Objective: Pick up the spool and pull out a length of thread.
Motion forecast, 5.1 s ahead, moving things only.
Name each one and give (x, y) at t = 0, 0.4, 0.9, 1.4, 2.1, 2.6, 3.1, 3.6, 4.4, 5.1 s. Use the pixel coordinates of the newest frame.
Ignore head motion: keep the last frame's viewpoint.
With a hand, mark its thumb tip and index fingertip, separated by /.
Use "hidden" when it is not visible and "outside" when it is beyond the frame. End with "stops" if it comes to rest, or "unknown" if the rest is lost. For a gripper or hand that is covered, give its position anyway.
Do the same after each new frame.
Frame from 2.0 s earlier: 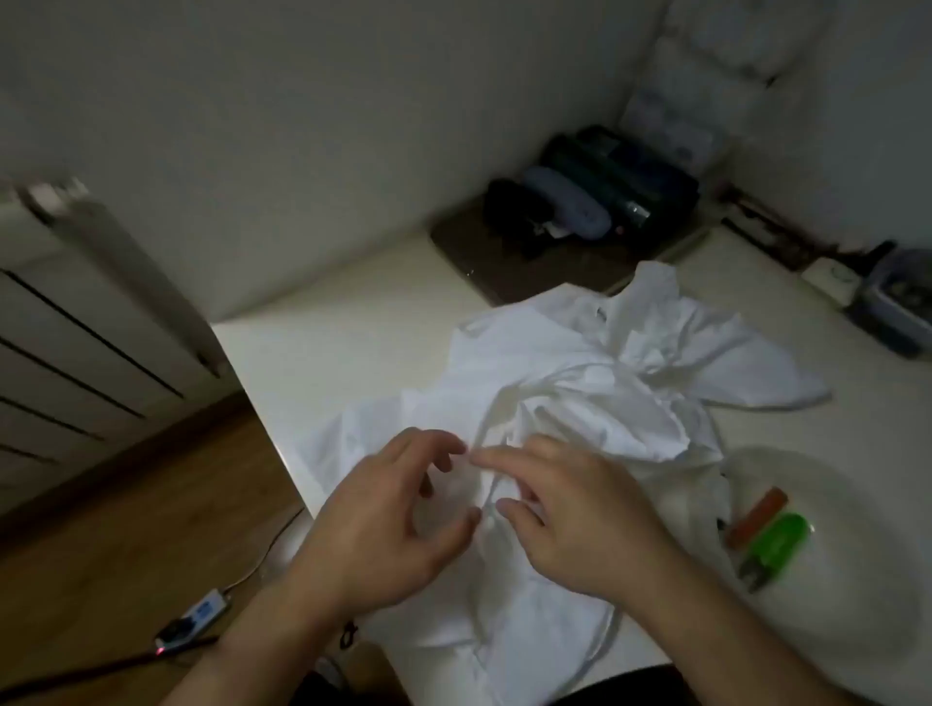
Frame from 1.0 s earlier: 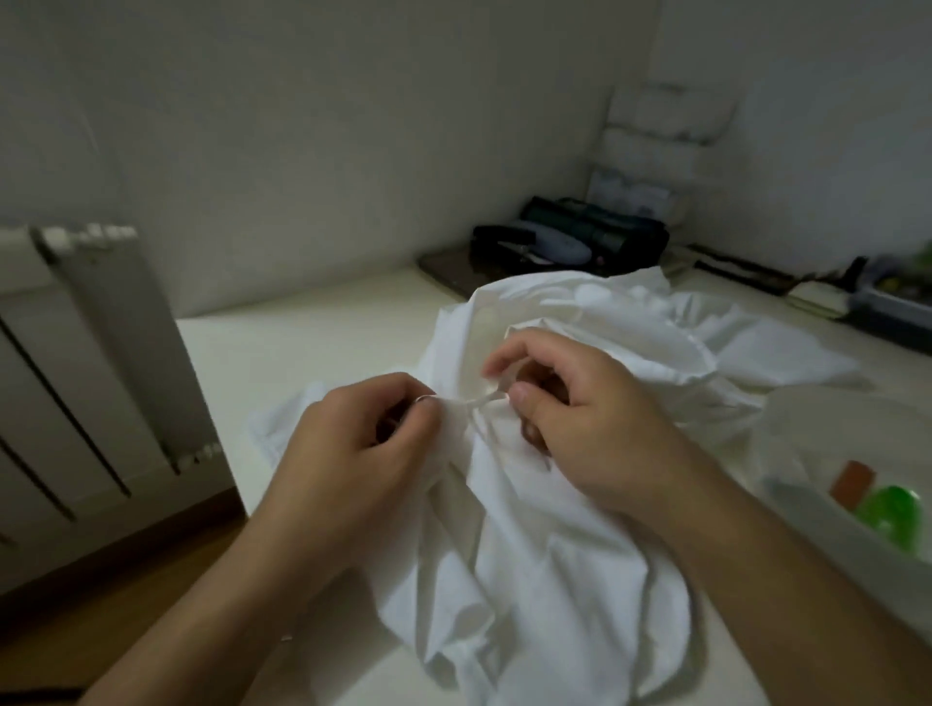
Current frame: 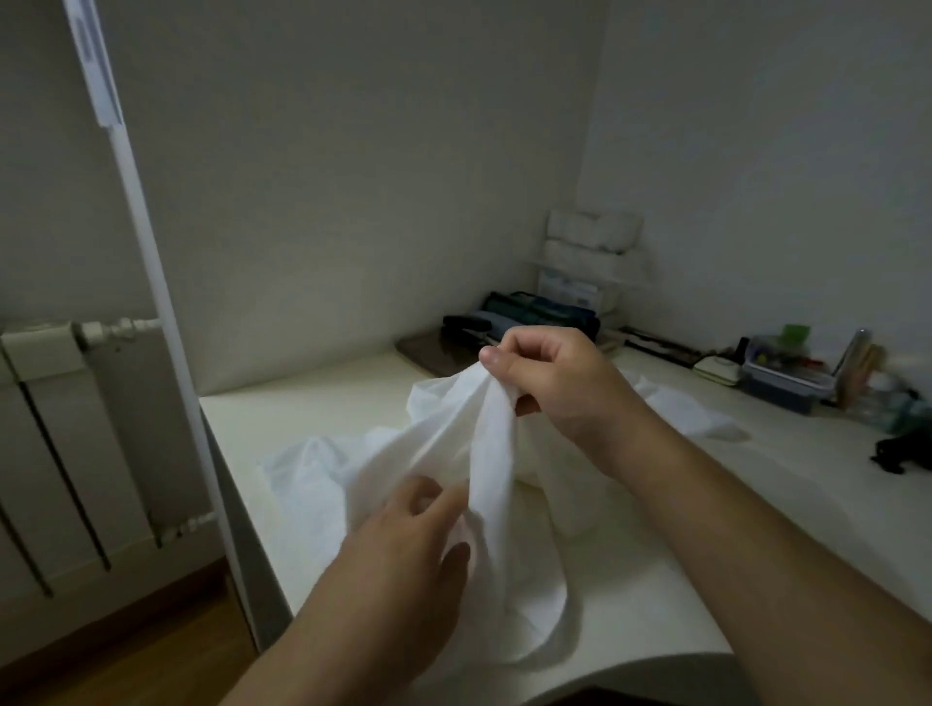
white shirt: (459, 459) (464, 452) (487, 447) stops
white thread spool with green core: (660, 490) (660, 490) (660, 490) (660, 490) (660, 486) (713, 414) (674, 418) (666, 423) (653, 420) (654, 425)
left hand: (480, 529)/(483, 469) (489, 568)/(475, 514) (546, 657)/(553, 600) (627, 511)/(608, 506) (639, 452)/(633, 447) (663, 435)/(681, 411) (679, 439)/(684, 418) (682, 450)/(665, 426) (676, 435)/(669, 413) (684, 448)/(678, 413)
right hand: (486, 352)/(508, 390) (542, 382)/(507, 356) (803, 481)/(760, 454) (750, 542)/(761, 570) (670, 514)/(653, 468) (712, 441)/(721, 402) (715, 397)/(672, 428) (724, 405)/(724, 403) (717, 422)/(714, 429) (707, 410)/(704, 418)

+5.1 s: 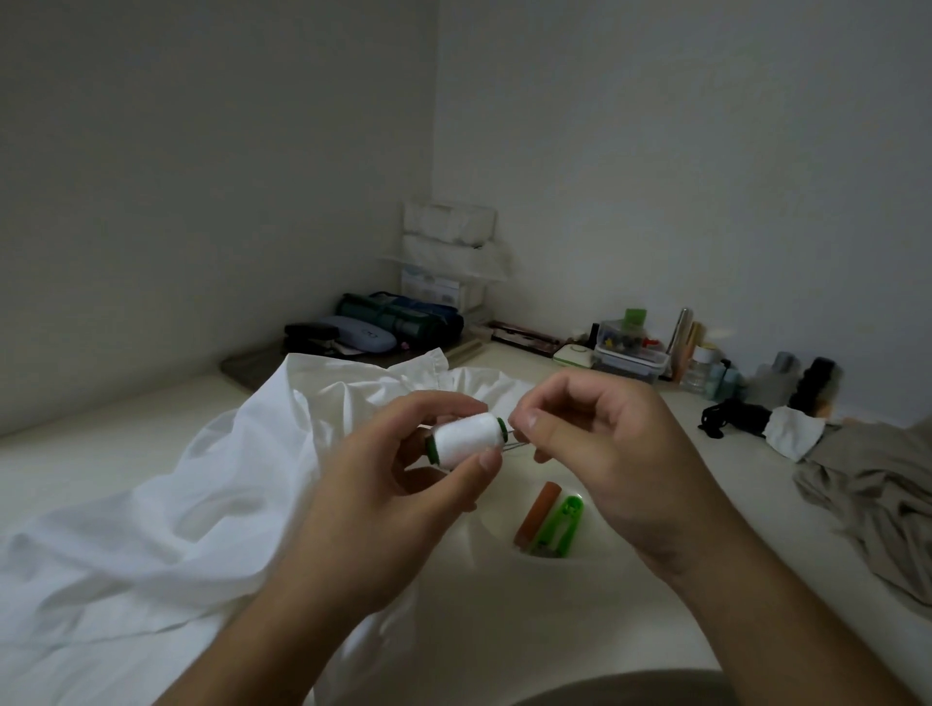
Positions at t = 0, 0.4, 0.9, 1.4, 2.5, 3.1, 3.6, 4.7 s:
white thread spool with green core: (466, 440) (463, 436) (409, 407) (402, 440) (418, 498) (426, 504) (453, 512) (434, 484)
long sewing needle: hidden (510, 447) (549, 403) (400, 658) (452, 623) (458, 629) stops
left hand: (495, 464)/(489, 423) (492, 451)/(483, 413) (432, 418)/(428, 390) (417, 449)/(418, 429) (441, 510)/(434, 479) (443, 521)/(438, 490) (440, 507)/(451, 493) (444, 518)/(444, 464)
right hand: (521, 415)/(515, 425) (516, 416)/(514, 438) (581, 392)/(573, 413) (457, 630)/(455, 674) (483, 599)/(487, 611) (503, 528)/(503, 502) (499, 488)/(493, 492) (472, 507)/(472, 519)

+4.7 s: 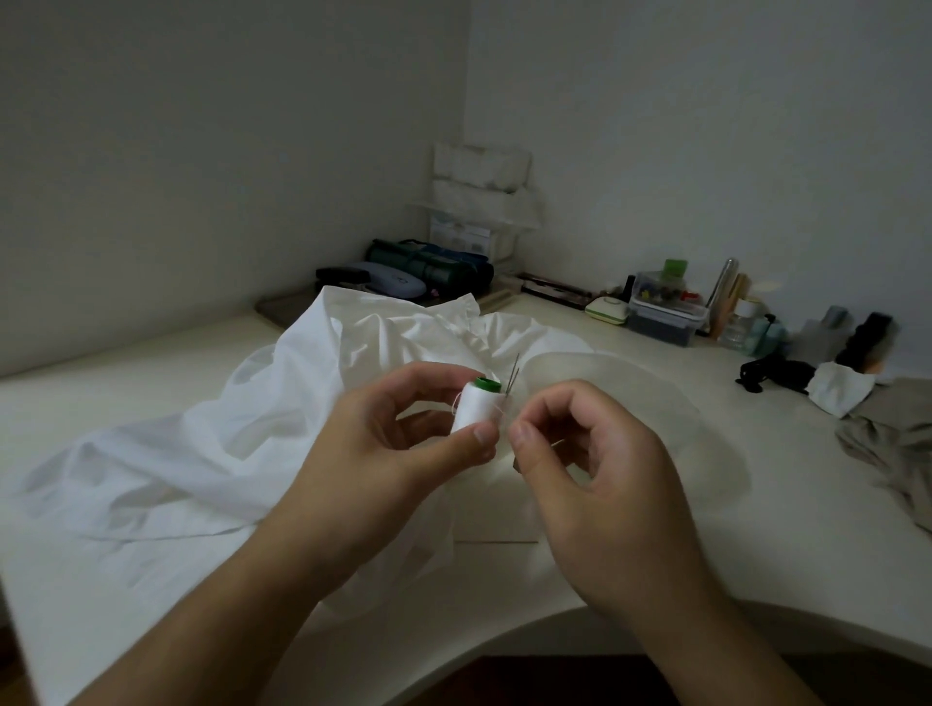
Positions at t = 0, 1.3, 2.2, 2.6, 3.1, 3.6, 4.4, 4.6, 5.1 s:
white thread spool with green core: (478, 406) (463, 412) (435, 386) (434, 388) (432, 393) (418, 392) (405, 380) (403, 376) (401, 373)
left hand: (487, 439)/(486, 390) (466, 419)/(477, 395) (431, 384)/(448, 376) (438, 389)/(447, 369) (439, 391)/(446, 370) (425, 391)/(434, 375) (399, 375)/(413, 370) (391, 371)/(413, 357) (400, 367)/(415, 353)
right hand: (516, 428)/(517, 438) (616, 362)/(618, 378) (644, 367)/(647, 374) (651, 376)/(652, 391) (596, 409)/(599, 434) (695, 349)/(693, 382) (802, 367)/(784, 413) (765, 373)/(768, 432) (751, 385)/(743, 406)

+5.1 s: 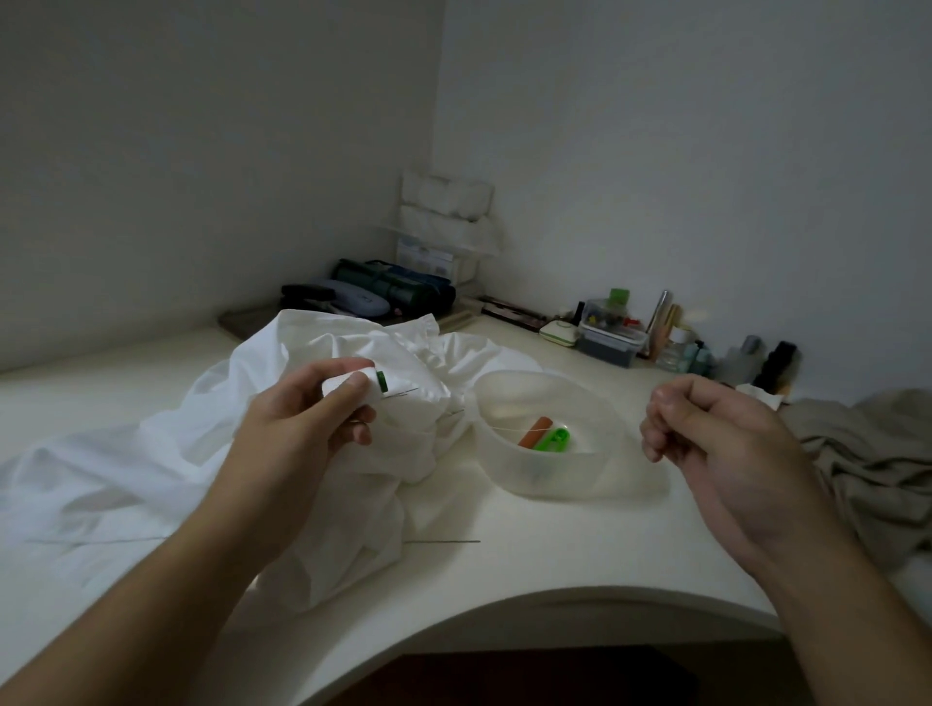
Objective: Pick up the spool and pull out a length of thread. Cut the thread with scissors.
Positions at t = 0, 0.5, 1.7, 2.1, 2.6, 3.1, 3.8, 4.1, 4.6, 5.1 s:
white thread spool with green core: (358, 384) (351, 372) (350, 451) (395, 444) (379, 427) (382, 421) (372, 424) (375, 423) (432, 414) (407, 401)
green thread snips: (552, 440) (552, 440) (552, 440) (552, 440) (552, 440) (552, 440) (552, 440) (552, 440) (550, 443) (582, 424)
left hand: (358, 380)/(372, 366) (373, 369)/(365, 361) (374, 429)/(388, 417) (405, 422)/(420, 417) (404, 421)/(395, 400) (403, 422)/(407, 396) (405, 432)/(400, 394) (403, 431)/(403, 391) (459, 420)/(461, 386) (426, 410)/(433, 367)
right hand: (661, 400)/(652, 418) (606, 324)/(605, 349) (444, 351)/(451, 394) (435, 310)/(425, 353) (459, 354)/(452, 387) (469, 403)/(452, 389) (431, 408)/(428, 419) (542, 363)/(514, 370) (573, 442)/(545, 447) (596, 425)/(588, 414)

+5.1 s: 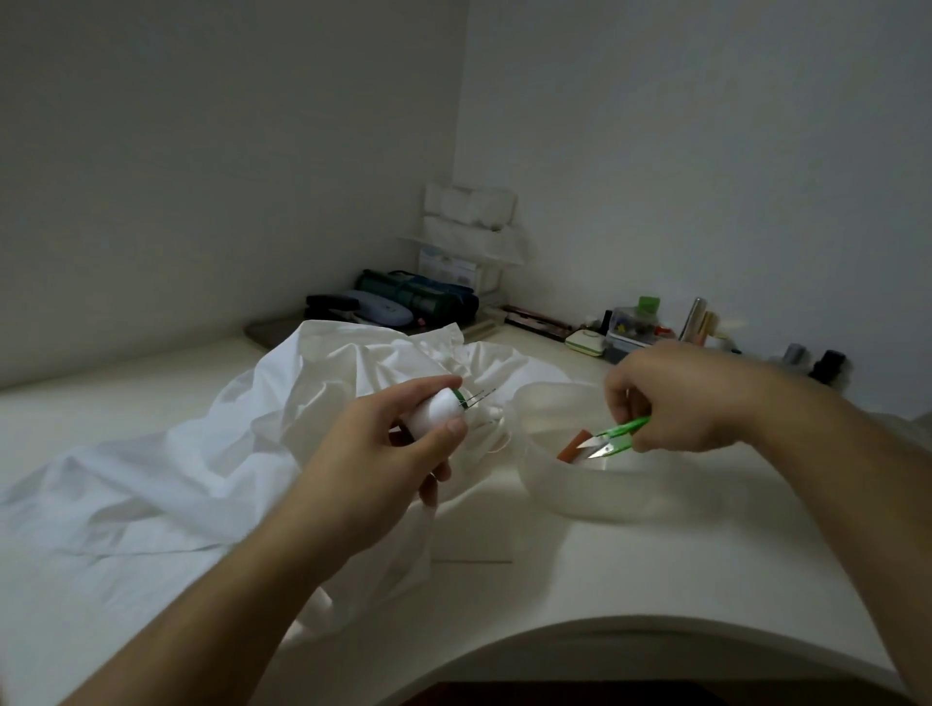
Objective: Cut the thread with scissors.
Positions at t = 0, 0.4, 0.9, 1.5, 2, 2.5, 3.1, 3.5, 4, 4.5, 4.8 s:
white thread spool with green core: (435, 412) (422, 410) (435, 416) (440, 426) (426, 416) (417, 419) (419, 424) (415, 404) (441, 399) (429, 402) (411, 391)
green thread snips: (617, 438) (627, 405) (561, 368) (518, 396) (533, 396) (509, 493) (483, 480) (499, 503) (535, 412) (568, 403) (570, 409)
left hand: (456, 421)/(462, 377) (438, 410)/(447, 371) (452, 419)/(452, 384) (459, 425)/(463, 399) (449, 416)/(454, 386) (439, 409)/(445, 381) (441, 410)/(455, 383) (429, 398)/(436, 369) (423, 391)/(439, 366) (416, 383)/(439, 373) (396, 369)/(417, 361)
right hand: (632, 439)/(624, 427) (648, 403)/(626, 393) (502, 414)/(502, 394) (472, 431)/(485, 438) (489, 426)/(506, 454) (510, 433)/(479, 501) (472, 433)/(459, 485) (489, 453)/(478, 514) (466, 419)/(467, 379) (507, 419)/(507, 424) (524, 436)/(530, 450)

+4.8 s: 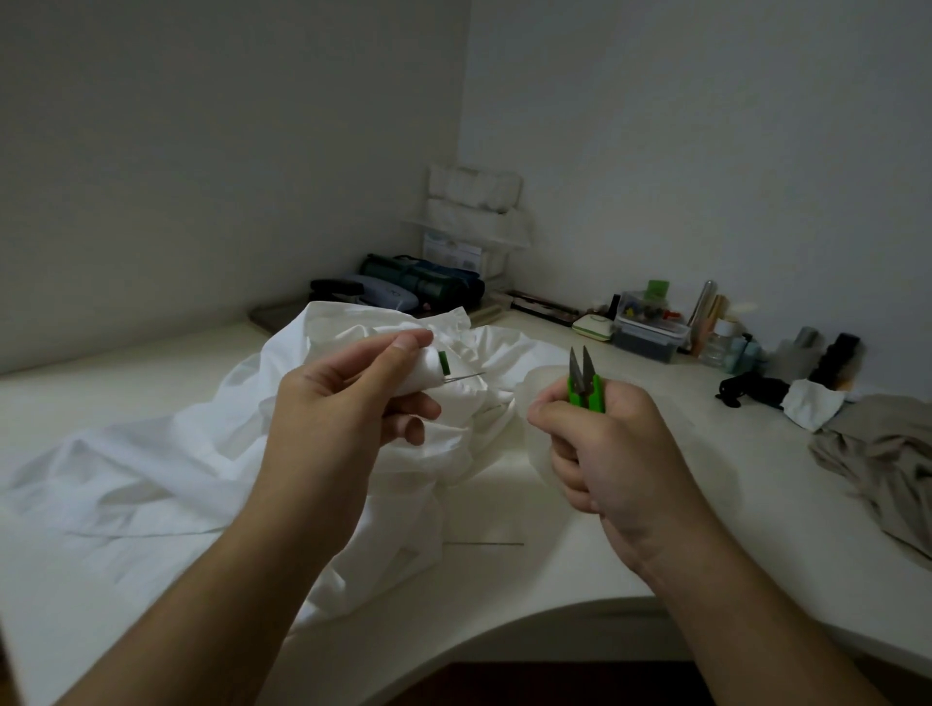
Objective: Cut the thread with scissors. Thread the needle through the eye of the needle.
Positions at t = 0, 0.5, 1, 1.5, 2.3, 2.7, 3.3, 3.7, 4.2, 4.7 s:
white thread spool with green core: (422, 370) (409, 355) (419, 364) (449, 386) (469, 406) (486, 426) (492, 428) (474, 406) (486, 413) (485, 413)
green thread snips: (585, 387) (582, 431) (610, 453) (580, 391) (614, 517) (615, 524) stops
length of white thread: hidden hidden hidden hidden hidden (522, 486) (525, 482) (504, 471) (505, 477) (525, 480)
left hand: (407, 348)/(428, 340) (390, 336)/(410, 325) (402, 343)/(422, 333) (432, 364)/(456, 356) (454, 378)/(480, 375) (480, 394)/(508, 398) (493, 408)/(513, 403) (460, 390)/(486, 382) stops
right hand: (538, 417)/(544, 430) (547, 463)/(564, 478) (565, 468)/(582, 498) (507, 404)/(507, 396) (585, 530)/(568, 503) (599, 484)/(580, 451) (485, 361)/(486, 373) (542, 405)/(525, 423) (535, 436)/(531, 454) (562, 445)/(560, 460)

